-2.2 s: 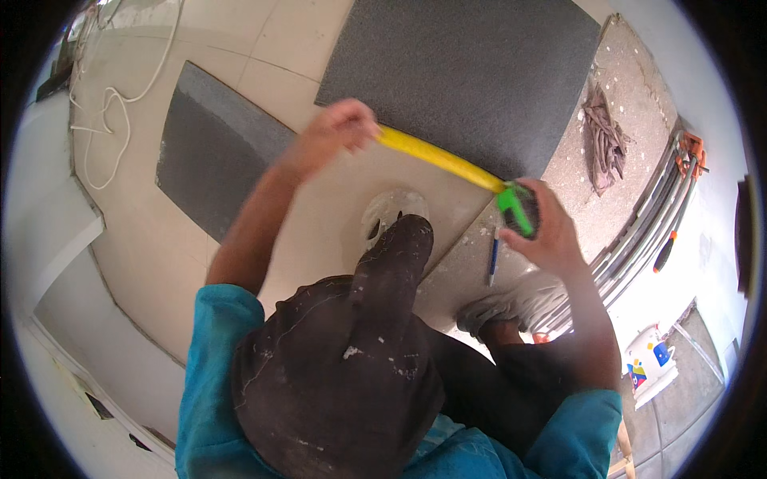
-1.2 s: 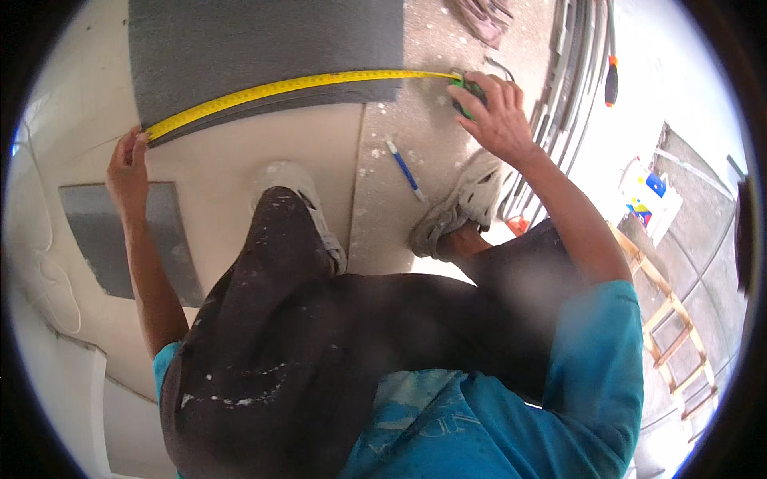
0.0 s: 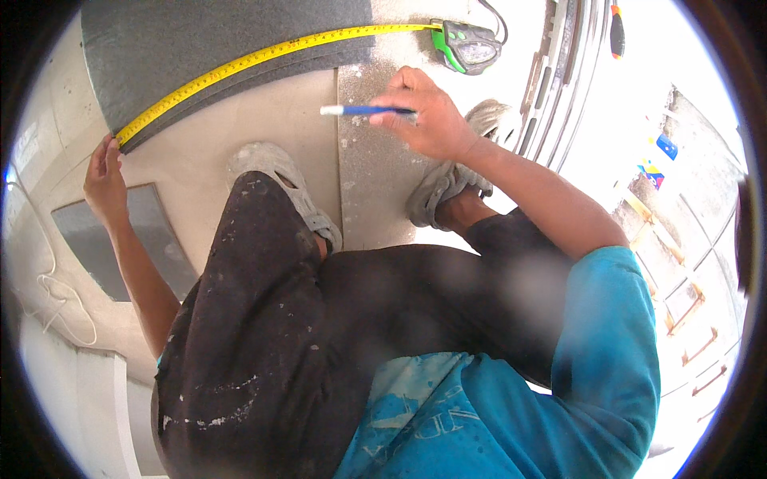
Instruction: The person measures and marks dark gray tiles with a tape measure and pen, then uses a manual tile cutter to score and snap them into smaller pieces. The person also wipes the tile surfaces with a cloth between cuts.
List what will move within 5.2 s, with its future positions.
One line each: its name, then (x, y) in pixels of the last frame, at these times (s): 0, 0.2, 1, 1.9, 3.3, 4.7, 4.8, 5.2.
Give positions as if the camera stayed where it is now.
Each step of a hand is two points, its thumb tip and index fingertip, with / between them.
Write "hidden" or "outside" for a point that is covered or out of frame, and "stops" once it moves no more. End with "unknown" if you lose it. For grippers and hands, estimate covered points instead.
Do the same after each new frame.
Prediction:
green tape measure with yellow blade: (466, 47) (454, 45) (440, 35) (477, 48) stops
blue and white marker pen: (366, 110) (470, 45) (439, 53) (422, 59) (406, 57) stops
right hand: (375, 118)/(384, 100) (401, 40)/(408, 25) (430, 37)/(416, 26) (383, 51)/(387, 40) (373, 52)/(379, 43) stops

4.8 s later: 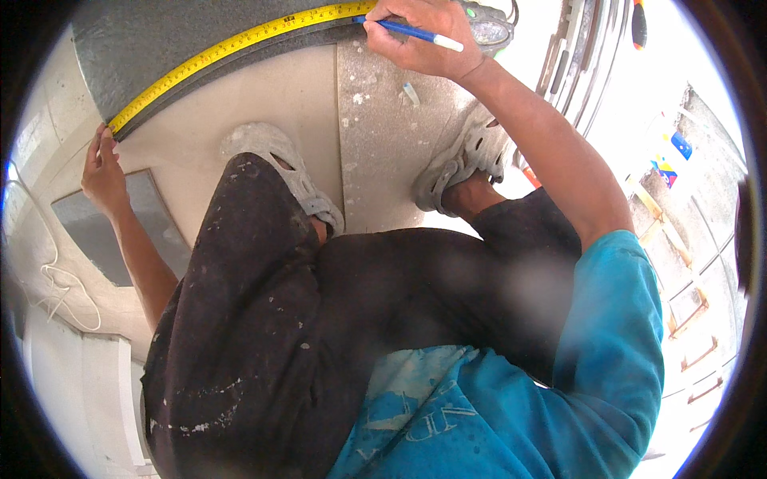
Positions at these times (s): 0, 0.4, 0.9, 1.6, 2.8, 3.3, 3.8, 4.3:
green tape measure with yellow blade: (488, 29) (488, 28) (488, 29) (459, 19) outside hidden hidden hidden
blue and white marker pen: (410, 31) (409, 32) (413, 38) (448, 38) outside hidden hidden hidden
right hand: (375, 26)/(384, 18) (376, 28)/(382, 19) (376, 30)/(384, 21) (423, 10)/outside outside unknown

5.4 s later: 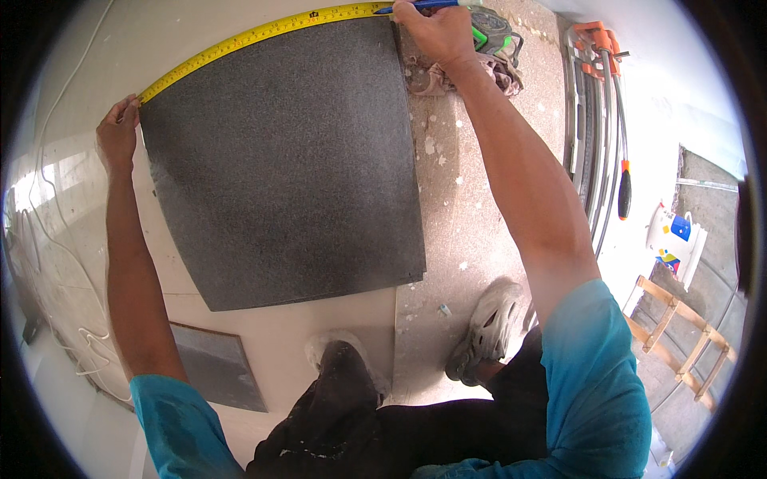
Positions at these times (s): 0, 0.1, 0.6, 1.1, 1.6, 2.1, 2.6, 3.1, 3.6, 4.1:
green tape measure with yellow blade: (489, 31) (489, 32) (488, 32) (486, 33) (487, 32) (459, 18) (550, 218) (485, 288) (502, 325) (502, 325)
blue and white marker pen: (422, 5) (422, 6) (409, 9) (409, 10) (410, 12) (473, 20) (539, 158) (479, 244) (463, 284) (462, 283)
left hand: (135, 101)/(133, 98) (136, 101)/(134, 98) (134, 101)/(133, 98) (135, 100)/(133, 97) (135, 101)/(133, 99) (126, 95)/(125, 93) (386, 146)/(395, 122) (250, 255)/(241, 232) (386, 324)/(382, 316) (393, 328)/(387, 321)
right hand: (399, 1)/(408, 8) (396, 3)/(407, 10) (391, 8)/(405, 14) (389, 6)/(402, 12) (398, 9)/(407, 12) (450, 27)/outside (492, 180)/(508, 112) (461, 260)/(476, 223) (453, 300)/(455, 293) (454, 300)/(463, 294)

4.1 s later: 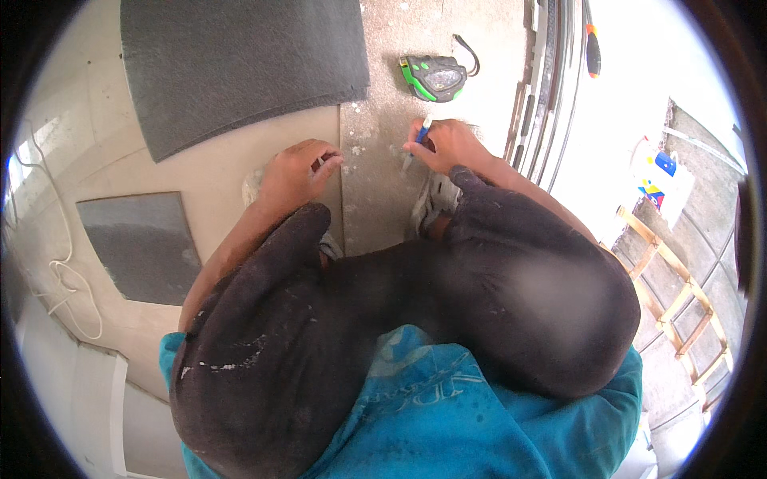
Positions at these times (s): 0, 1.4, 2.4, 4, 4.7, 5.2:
blue and white marker pen: (421, 134) (411, 174) (364, 189) stops
large dark gray square tile: (243, 57) (243, 57) (243, 57) (243, 57) (243, 57) (251, 33)
crumpled pinkish cloth: outside outside outside outside outside (395, 66)
narrow dark gray tile strip: hidden hidden hidden (563, 55) (585, 76) (595, 85)
left hand: (338, 163)/(333, 157) (384, 182)/(377, 177) (332, 206)/(329, 189) (609, 72)/(576, 48) (255, 9)/(252, 15) (141, 116)/(144, 123)
right hand: (410, 146)/(422, 143) (394, 186)/(394, 175) (401, 77)/(416, 28) (562, 89)/(569, 83) (568, 117)/(576, 120) (416, 91)/(415, 58)

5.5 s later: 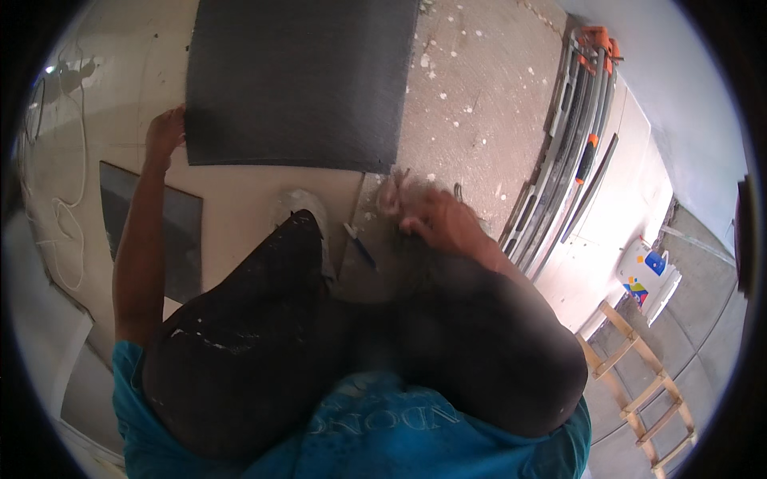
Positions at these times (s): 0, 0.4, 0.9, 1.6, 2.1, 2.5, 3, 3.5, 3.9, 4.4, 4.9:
large dark gray square tile: (297, 74) (314, 56) (296, 58) (440, 57) (452, 73) (430, 71) (434, 68) (431, 67) (430, 62) (426, 89) (464, 110)
crumpled pinkish cloth: (401, 198) (401, 214) stops
manual tile cutter with orange sliding handle: (572, 156) (572, 156) (572, 156) (572, 156) (572, 156) (565, 174) (559, 184) (555, 199) (521, 208) (538, 169) (538, 169)
left hand: (186, 109)/(190, 112) (205, 108)/(205, 118) (176, 95)/(196, 96) (299, 8)/(296, 24) (334, 23)/(309, 40) (338, 23)/(317, 38) (343, 33)/(308, 47) (338, 33)/(306, 48) (340, 28)/(321, 41) (339, 62)/(317, 75) (345, 97)/(334, 108)
right hand: (415, 225)/(416, 216) (403, 155)/(406, 133) (398, 148)/(397, 133) (505, 189)/(503, 174) (511, 201)/(513, 188) (567, 176)/(579, 156) (600, 151)/(604, 148) (534, 312)/(542, 304) (472, 358)/(480, 352) (571, 229)/(554, 221) (559, 208)/(530, 208)

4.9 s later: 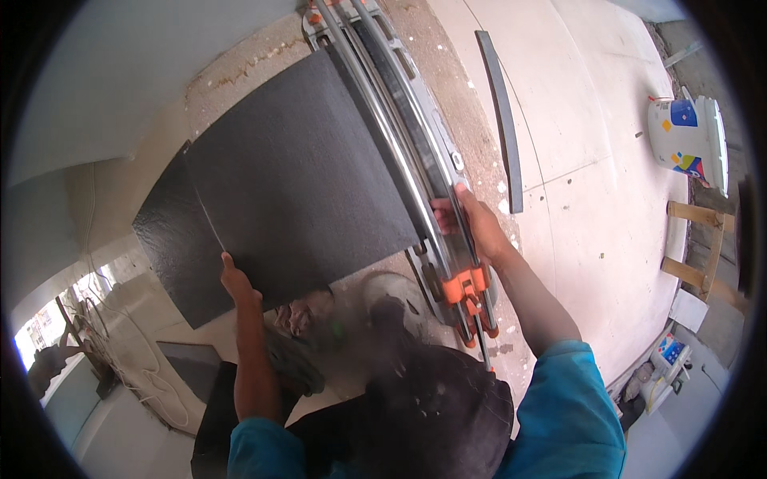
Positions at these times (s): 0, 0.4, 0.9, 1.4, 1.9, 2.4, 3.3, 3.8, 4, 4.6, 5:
large dark gray square tile: (309, 180) (321, 156) (321, 148) (319, 156) (322, 158) (323, 152) (318, 144) (324, 140) (307, 155) (313, 159) (311, 169)
manual tile cutter with orange sliding handle: (419, 168) (419, 168) (419, 168) (419, 168) (419, 168) (419, 168) (419, 168) (419, 168) (419, 168) (443, 219) (442, 227)
left hand: (223, 251)/(237, 252) (225, 231)/(241, 232) (228, 222)/(242, 229) (223, 219)/(236, 228) (265, 211)/(242, 221) (271, 213)/(237, 221) (269, 214)/(233, 228) (281, 205)/(236, 217) (278, 209)/(238, 214) (277, 207)/(246, 211) (273, 207)/(249, 210)
right hand: (460, 185)/(436, 209) (471, 175)/(450, 190) (455, 186)/(449, 181) (451, 180)/(447, 177) (447, 182)/(445, 180) (450, 183)/(448, 180) (450, 185)/(444, 182) (458, 179)/(453, 177) (500, 266)/(508, 249) (485, 380)/(496, 383) (483, 355)/(493, 348)

